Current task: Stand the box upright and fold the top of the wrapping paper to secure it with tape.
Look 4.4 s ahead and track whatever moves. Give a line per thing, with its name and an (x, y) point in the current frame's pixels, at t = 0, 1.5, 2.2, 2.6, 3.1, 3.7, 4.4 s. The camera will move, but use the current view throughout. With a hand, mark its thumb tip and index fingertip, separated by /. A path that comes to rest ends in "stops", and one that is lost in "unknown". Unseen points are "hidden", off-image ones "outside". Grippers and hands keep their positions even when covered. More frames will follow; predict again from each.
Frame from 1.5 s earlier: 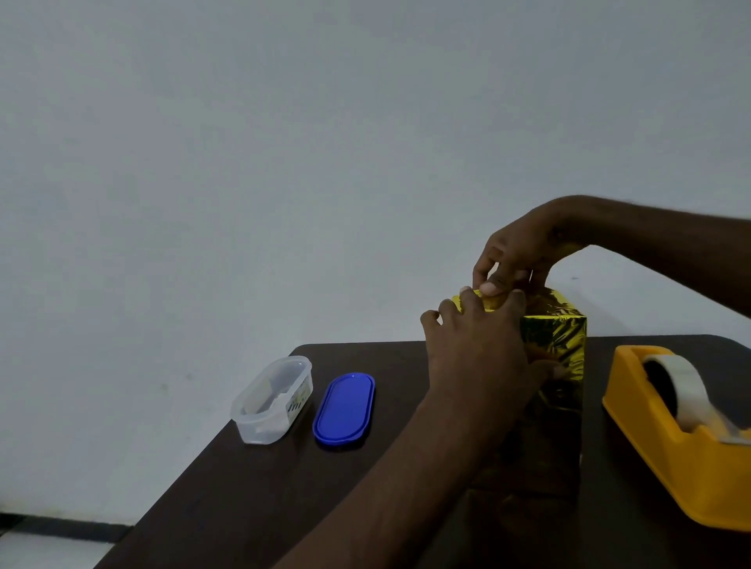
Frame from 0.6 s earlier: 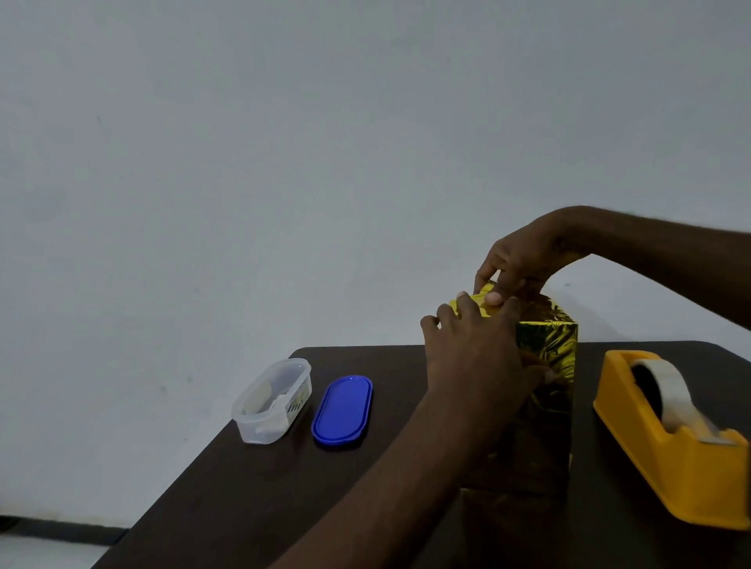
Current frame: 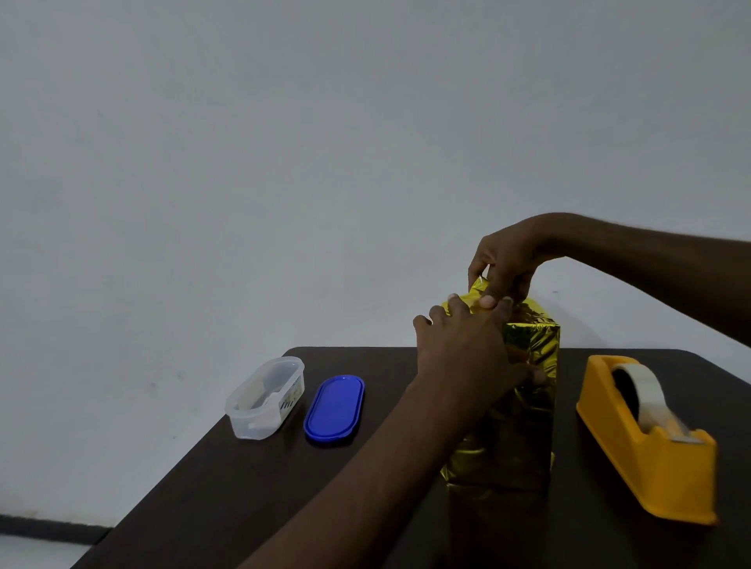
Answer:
box wrapped in gold foil paper: (507, 399) (504, 416) (511, 414) (514, 415) stops
left hand: (541, 372)/(506, 295) (464, 284)/(464, 281) (500, 284)/(501, 274) (507, 273)/(508, 278) (506, 297)/(504, 302) (499, 308)/(497, 303) (522, 343)/(500, 301)
right hand: (484, 307)/(478, 299) (458, 359)/(509, 309) (540, 352)/(512, 319) (534, 325)/(524, 336) (549, 315)/(524, 310) (548, 317)/(523, 313) (554, 310)/(524, 311)

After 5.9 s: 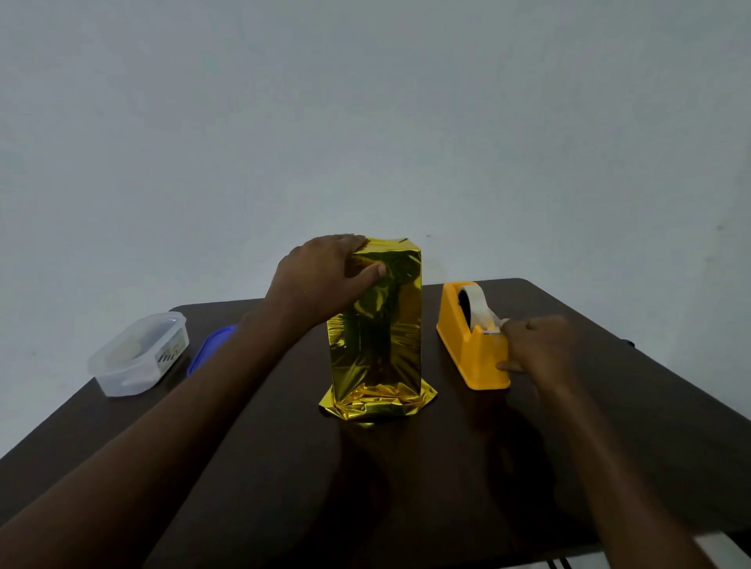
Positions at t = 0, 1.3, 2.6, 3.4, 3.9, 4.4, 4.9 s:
piece of clear tape: hidden (498, 342) (368, 235) (377, 247) hidden hidden hidden
left hand: (383, 264)/(365, 237) (383, 265)/(366, 237) (380, 266)/(359, 235) (381, 266)/(357, 241) (365, 234)/(351, 263) (354, 246)/(358, 247) (339, 225)/(349, 235)
right hand: (502, 322)/(501, 336) (497, 348)/(500, 353) (360, 227)/(368, 234) (366, 241)/(389, 238) (368, 239)/(373, 252) (379, 239)/(371, 245) (395, 233)/(377, 239)

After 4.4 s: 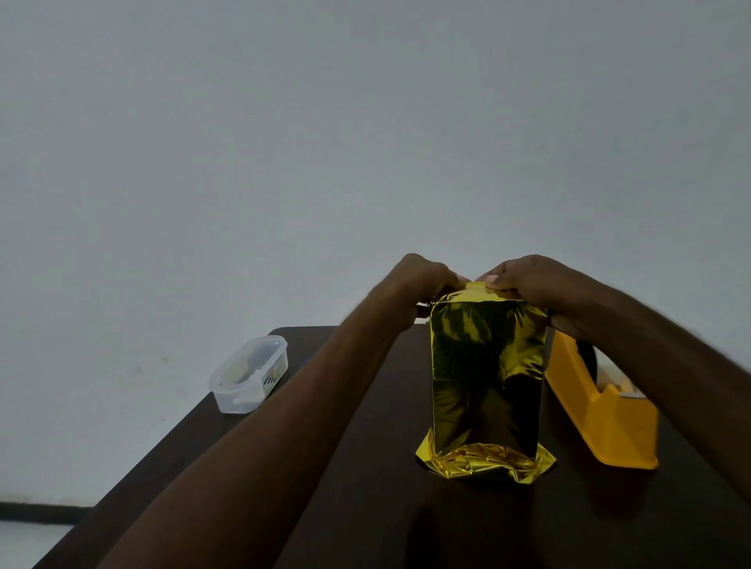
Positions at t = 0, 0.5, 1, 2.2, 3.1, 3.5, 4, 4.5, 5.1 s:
box wrapped in gold foil paper: (487, 380) (486, 379) (483, 375) (450, 348) (456, 347) (461, 347) stops
left hand: (460, 285)/(465, 287) (445, 264)/(455, 273) (469, 345)/(446, 299) (491, 275)/(444, 261) (517, 257)/(490, 251) (522, 246)/(496, 247) (445, 266)/(454, 250) (407, 254)/(417, 245) (423, 258)/(427, 242)
right hand: (487, 278)/(476, 283) (507, 272)/(484, 277) (504, 313)/(526, 290) (459, 350)/(474, 316) (478, 330)/(485, 294) (484, 325)/(485, 293) (495, 328)/(488, 297) (489, 331)/(489, 297) (489, 328)/(491, 290)

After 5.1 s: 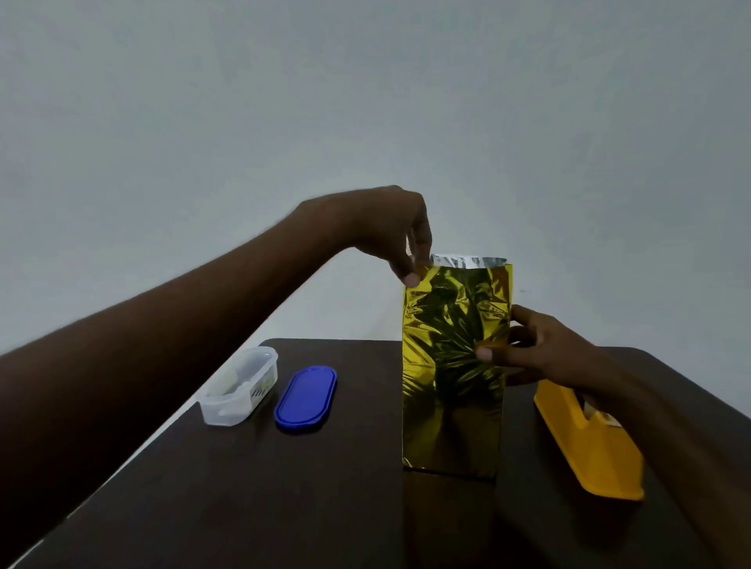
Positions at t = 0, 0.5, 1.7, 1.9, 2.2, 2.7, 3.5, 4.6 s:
box wrapped in gold foil paper: (455, 367) (452, 368) (452, 367) (453, 368) (452, 373) (454, 372) (450, 373) (448, 388)
left hand: (417, 282)/(421, 266) (426, 273)/(416, 261) (521, 259)/(499, 261) (534, 270)/(486, 272) (510, 273)/(494, 267) (387, 255)/(389, 256) (407, 296)/(409, 298) (433, 299)/(429, 297)
right hand: (478, 354)/(482, 315) (484, 361)/(476, 316) (484, 358)/(478, 317) (481, 358)/(479, 320) (482, 359)/(478, 319) (487, 359)/(482, 325) (481, 360)/(475, 319) (451, 327)/(450, 306)

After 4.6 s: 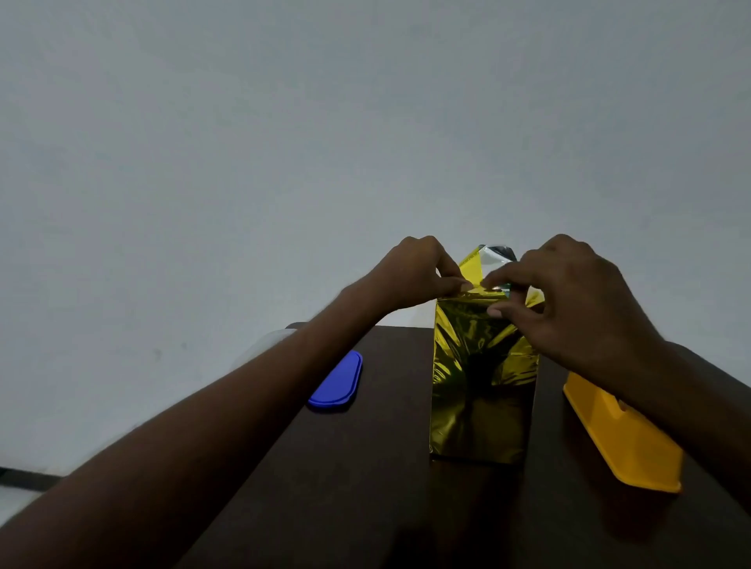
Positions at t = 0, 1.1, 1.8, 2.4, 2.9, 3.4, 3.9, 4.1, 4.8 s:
box wrapped in gold foil paper: (482, 370) (479, 375) (492, 374) stops
piece of clear tape: hidden hidden hidden hidden (667, 420) (652, 439) (624, 332) (560, 272) (492, 287)
left hand: (466, 281)/(462, 279) (479, 299)/(471, 292) (489, 294)/(484, 291) (491, 294)/(489, 290) (489, 294)/(488, 288) (511, 303)/(492, 291) (487, 300)/(487, 293) (491, 300)/(484, 294) (491, 299)/(480, 292)
right hand: (489, 307)/(488, 286) (495, 337)/(492, 332) (640, 383)/(667, 368) (616, 387)/(644, 383) (669, 417)/(664, 426) (656, 441)/(656, 454) (628, 315)/(623, 323) (561, 260)/(559, 267) (487, 278)/(500, 282)

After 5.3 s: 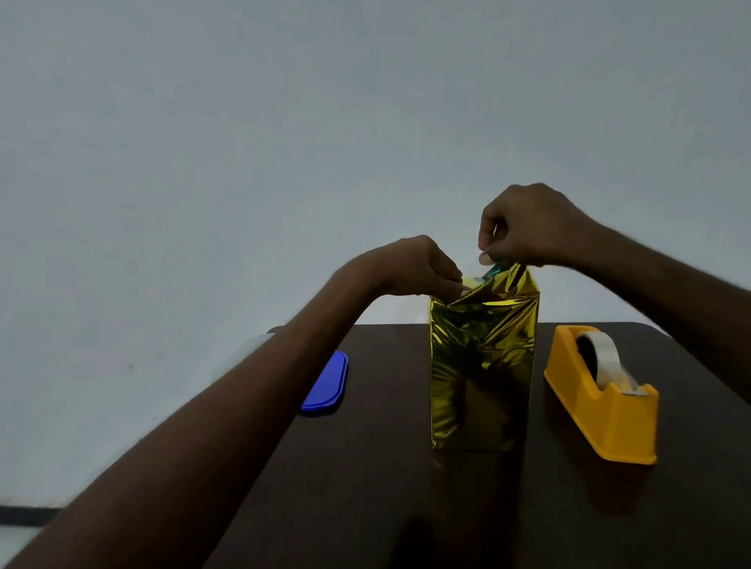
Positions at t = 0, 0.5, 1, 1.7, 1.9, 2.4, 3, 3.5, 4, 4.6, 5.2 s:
box wrapped in gold foil paper: (482, 367) (484, 368) (484, 368) (468, 357) (464, 353) (477, 358) (473, 348) stops
left hand: (464, 291)/(460, 281) (460, 290)/(459, 288) (466, 290)/(461, 285) (484, 285)/(439, 277) (460, 261)/(433, 278) (449, 258)/(440, 258) (489, 250)/(478, 241) (451, 274)/(455, 250) (398, 245)/(406, 246) (445, 247)/(447, 239) (441, 279)/(447, 252)
right hand: (481, 262)/(488, 253) (512, 288)/(514, 301) (498, 287)/(507, 302) (516, 217)/(507, 218) (512, 221)/(493, 231) (454, 323)/(481, 288) (513, 318)/(503, 284) (520, 302)/(511, 291) (529, 248)/(512, 284) (512, 248)/(524, 288) (503, 253)/(510, 281)

